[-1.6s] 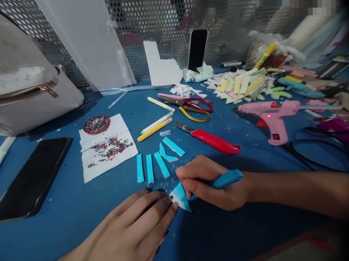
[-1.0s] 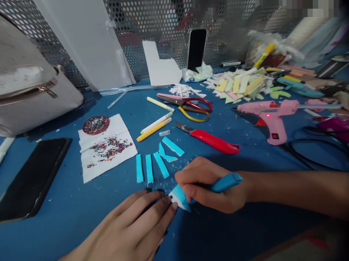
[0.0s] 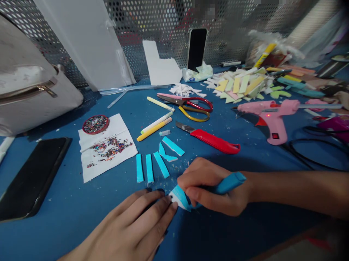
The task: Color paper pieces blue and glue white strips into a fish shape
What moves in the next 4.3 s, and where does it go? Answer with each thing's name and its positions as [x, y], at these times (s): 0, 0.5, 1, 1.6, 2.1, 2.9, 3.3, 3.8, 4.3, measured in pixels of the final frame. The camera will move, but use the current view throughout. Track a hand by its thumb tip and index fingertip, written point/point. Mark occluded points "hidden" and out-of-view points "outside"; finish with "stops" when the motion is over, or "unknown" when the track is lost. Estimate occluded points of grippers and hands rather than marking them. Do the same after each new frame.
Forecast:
blue marker pen: [221, 188] [215, 184] [208, 179] [211, 179] [208, 176] [214, 180] [219, 189] [219, 186] [217, 184]
right hand: [186, 197]/[200, 203] [181, 190]/[197, 193] [179, 186]/[194, 188] [179, 186]/[197, 189] [178, 183]/[196, 186] [184, 191]/[199, 199] [186, 201]/[202, 205] [186, 197]/[199, 203] [186, 195]/[201, 201]

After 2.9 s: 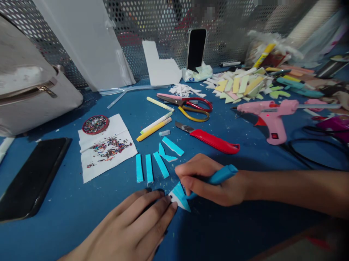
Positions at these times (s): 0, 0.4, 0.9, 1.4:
blue marker pen: [213, 180] [218, 189] [219, 186] [217, 184]
right hand: [183, 191]/[198, 199] [186, 201]/[201, 205] [185, 197]/[199, 203] [185, 195]/[200, 201]

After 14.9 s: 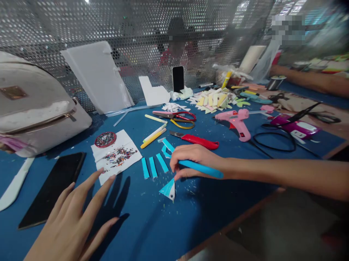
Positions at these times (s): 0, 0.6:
blue marker pen: [198, 167] [192, 171]
right hand: [175, 181]/[176, 174] [180, 191]/[170, 173]

